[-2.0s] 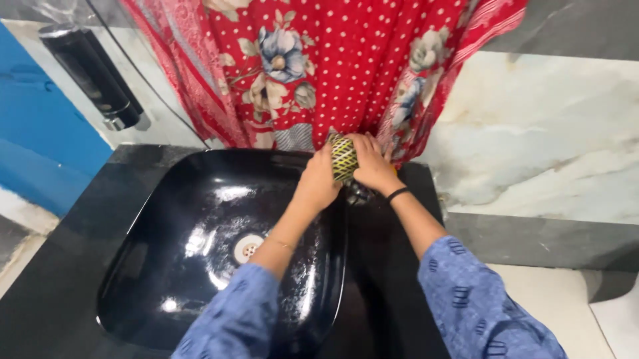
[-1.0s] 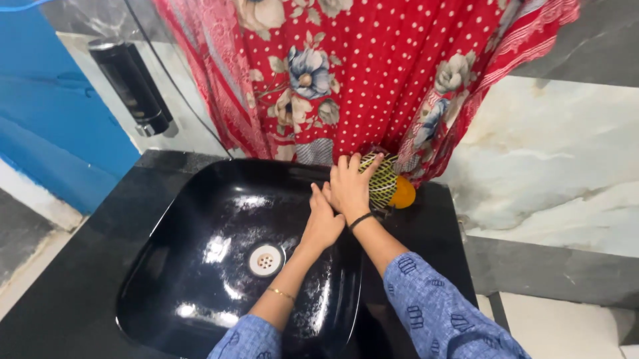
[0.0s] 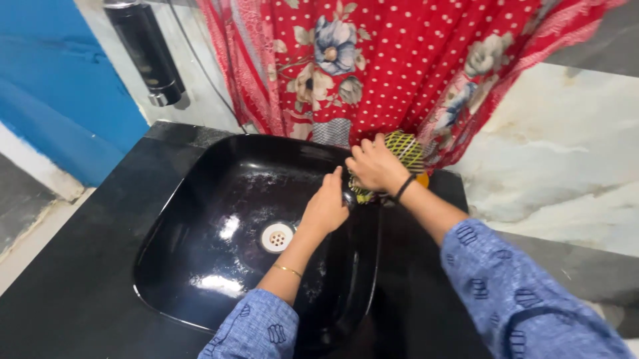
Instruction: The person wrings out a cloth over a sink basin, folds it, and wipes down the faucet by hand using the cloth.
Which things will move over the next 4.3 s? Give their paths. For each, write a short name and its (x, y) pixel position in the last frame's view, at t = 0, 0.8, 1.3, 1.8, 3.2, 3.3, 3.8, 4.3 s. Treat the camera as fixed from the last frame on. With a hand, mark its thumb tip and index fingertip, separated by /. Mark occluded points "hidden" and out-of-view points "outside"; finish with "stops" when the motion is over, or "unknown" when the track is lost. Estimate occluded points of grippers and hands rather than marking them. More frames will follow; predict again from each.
yellow and black patterned cloth: (397, 158) (371, 160) (378, 166) (383, 168) (405, 150) (372, 155) (390, 156) (398, 207)
left hand: (343, 205)/(338, 166) (345, 208)/(342, 163) (345, 210)/(348, 172) (349, 214)/(352, 201) (335, 204)/(337, 193) (335, 205)/(338, 194) (338, 209)/(341, 198) (398, 157)/(393, 138)
right hand: (356, 176)/(359, 163) (361, 143)/(374, 145) (386, 137)/(390, 142) (366, 149)/(384, 148) (442, 118)/(438, 115) (385, 133)/(391, 133) (429, 129)/(416, 130) (417, 188)/(419, 200)

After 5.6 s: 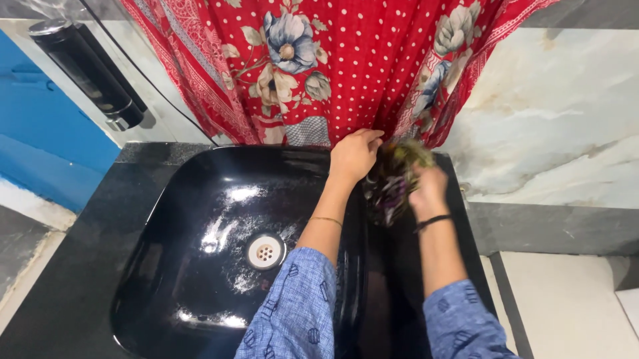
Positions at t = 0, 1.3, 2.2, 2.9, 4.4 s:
yellow and black patterned cloth: (395, 177) (372, 152) (375, 177) (376, 174) (356, 136)
left hand: (377, 141)/(381, 134) (363, 137)/(361, 136) (353, 142)/(352, 145) (352, 154)/(346, 144) (350, 155)/(345, 149)
right hand: (417, 160)/(416, 153) (372, 139)/(371, 136) (388, 130)/(384, 130) (356, 125)/(365, 129) (355, 127)/(360, 127)

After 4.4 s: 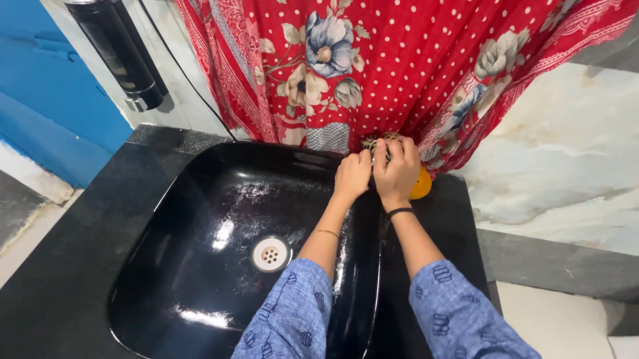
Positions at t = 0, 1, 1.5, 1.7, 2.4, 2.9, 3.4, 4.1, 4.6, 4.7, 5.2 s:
yellow and black patterned cloth: (380, 152) (385, 143) (380, 172) (390, 162) (370, 162) (370, 169) (378, 192) (405, 157) (353, 166) (366, 160) (397, 178)
left hand: (368, 169)/(364, 162) (367, 167)/(362, 161) (352, 161)/(362, 166) (350, 177)/(359, 172) (304, 160)/(354, 171) (302, 164)/(352, 174) (292, 169)/(341, 175) (342, 177)/(349, 170) (332, 185)/(347, 178) (335, 185)/(348, 178) (346, 188)/(349, 175)
right hand: (381, 142)/(386, 143) (378, 140)/(386, 143) (383, 121)/(384, 136) (406, 123)/(398, 135) (351, 171)/(358, 163) (359, 133)/(365, 146) (317, 173)/(335, 176) (436, 111)/(425, 120) (337, 166)/(350, 163) (353, 153)/(364, 156) (428, 148)/(420, 148)

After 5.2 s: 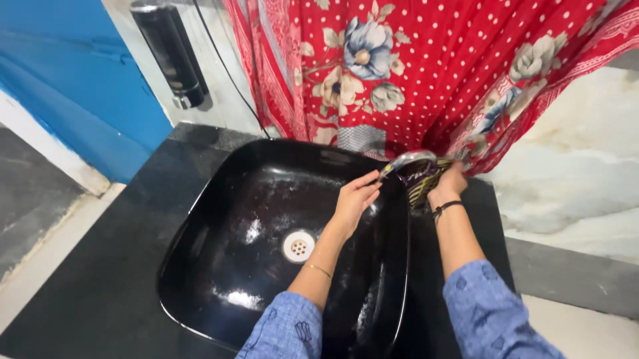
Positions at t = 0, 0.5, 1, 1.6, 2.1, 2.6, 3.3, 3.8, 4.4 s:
yellow and black patterned cloth: (424, 179) (398, 158) (445, 187) (417, 215) (429, 192) (410, 154) (369, 175) (378, 170) (418, 167)
left hand: (374, 186)/(377, 173) (374, 194)/(378, 174) (384, 209)/(379, 177) (382, 207)/(378, 173) (383, 207)/(378, 174) (384, 201)/(380, 174) (370, 192)/(367, 173) (364, 194)/(358, 167) (390, 178)/(389, 157)
right hand: (457, 151)/(449, 151) (385, 147)/(394, 150) (485, 154)/(474, 169) (439, 185)/(439, 195) (471, 172)/(454, 167) (406, 135)/(413, 140) (363, 189)/(370, 178) (369, 185)/(376, 168) (428, 123)/(417, 131)

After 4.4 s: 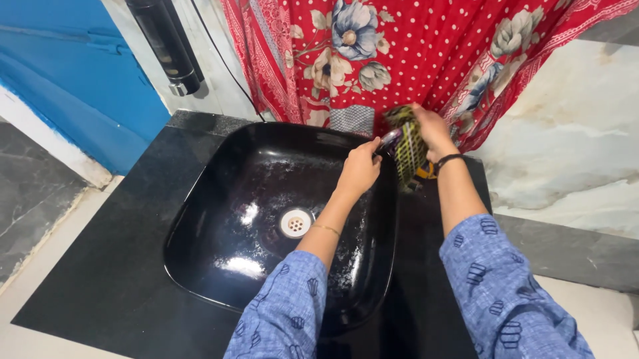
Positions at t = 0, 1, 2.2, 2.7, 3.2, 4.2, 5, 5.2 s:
yellow and black patterned cloth: (407, 148) (387, 150) (388, 154) (384, 165) (382, 177) (375, 186) (377, 172) (389, 156)
left hand: (380, 157)/(378, 138) (380, 134)/(368, 121) (389, 160)/(385, 140) (394, 159)/(379, 143) (389, 165)/(379, 147) (384, 165)/(382, 166) (381, 173)/(368, 168) (394, 163)/(381, 144)
right hand: (416, 105)/(406, 113) (395, 150)/(409, 134) (376, 136)/(382, 131) (377, 132)/(386, 137) (380, 139)/(388, 143) (368, 148)/(373, 144) (372, 146)/(381, 148) (390, 130)/(396, 136)

